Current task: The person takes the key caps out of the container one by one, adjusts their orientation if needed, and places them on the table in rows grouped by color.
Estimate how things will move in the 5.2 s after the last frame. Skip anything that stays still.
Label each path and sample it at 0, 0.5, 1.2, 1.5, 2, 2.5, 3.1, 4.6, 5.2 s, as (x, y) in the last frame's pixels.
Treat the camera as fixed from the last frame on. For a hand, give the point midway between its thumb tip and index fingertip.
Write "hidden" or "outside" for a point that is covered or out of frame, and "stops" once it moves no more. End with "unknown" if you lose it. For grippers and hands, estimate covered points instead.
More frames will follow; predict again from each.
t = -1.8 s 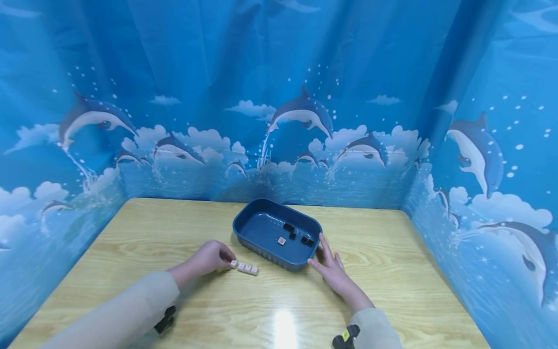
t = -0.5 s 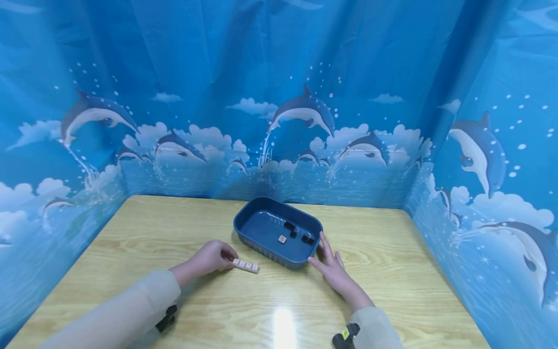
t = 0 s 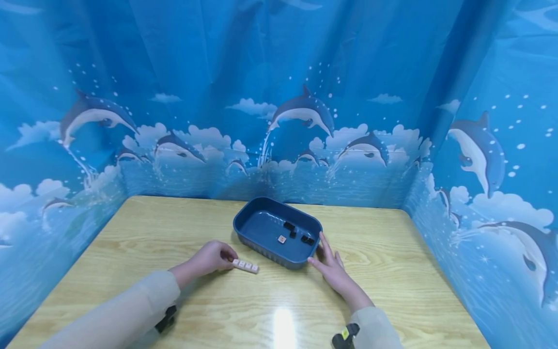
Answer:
pale pink key cap: (282, 238) (282, 238) (282, 238) (282, 238) (282, 238) (282, 238) hidden (272, 234) (245, 247)
left hand: (234, 264) (234, 262) (248, 238) (264, 237) (285, 239) (287, 244) (286, 249) (275, 240) (246, 250)

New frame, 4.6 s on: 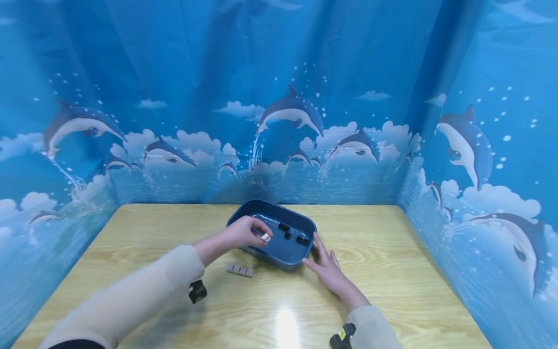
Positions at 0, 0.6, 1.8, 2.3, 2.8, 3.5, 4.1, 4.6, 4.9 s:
pale pink key cap: (265, 237) (238, 251) (221, 265) (223, 264) stops
left hand: (268, 242) (240, 254) (221, 268) (222, 267) (222, 267) (223, 267) (230, 243) (261, 230) (283, 227)

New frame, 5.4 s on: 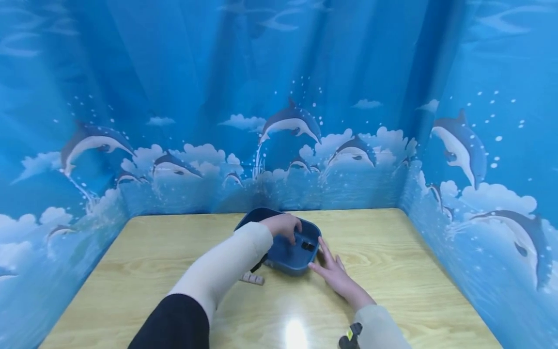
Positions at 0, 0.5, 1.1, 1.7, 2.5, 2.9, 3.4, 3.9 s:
black key cap: hidden hidden hidden hidden hidden hidden (273, 238) (260, 260)
left hand: (298, 238) (301, 243) (309, 247) (305, 243) (294, 233) (287, 236) (278, 242) (263, 263)

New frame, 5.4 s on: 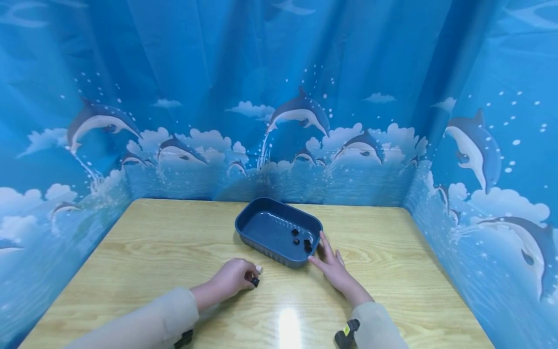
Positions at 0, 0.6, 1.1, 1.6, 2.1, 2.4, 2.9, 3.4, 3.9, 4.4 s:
left hand: (255, 284) (256, 281) (269, 267) (286, 252) (296, 240) (301, 241) (300, 245) (301, 246) (304, 236) (307, 236)

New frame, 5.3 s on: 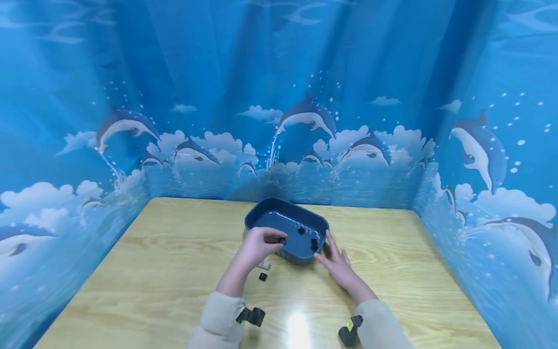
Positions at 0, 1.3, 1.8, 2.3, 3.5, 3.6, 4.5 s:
black key cap: (282, 241) (254, 274) stops
left hand: (285, 242) (254, 274) (254, 274) (253, 274) (257, 260) (259, 255) (295, 227)

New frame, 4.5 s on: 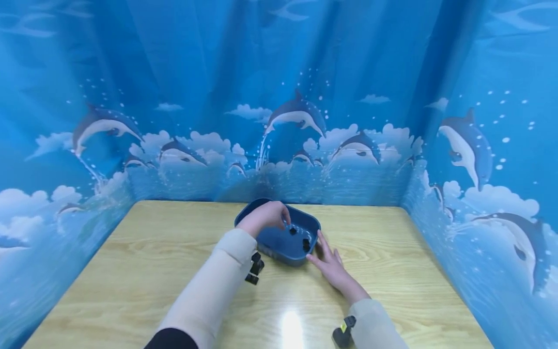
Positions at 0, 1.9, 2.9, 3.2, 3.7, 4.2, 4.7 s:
black key cap: (293, 231) hidden (295, 207) (291, 211) (269, 232) (252, 257) (242, 268)

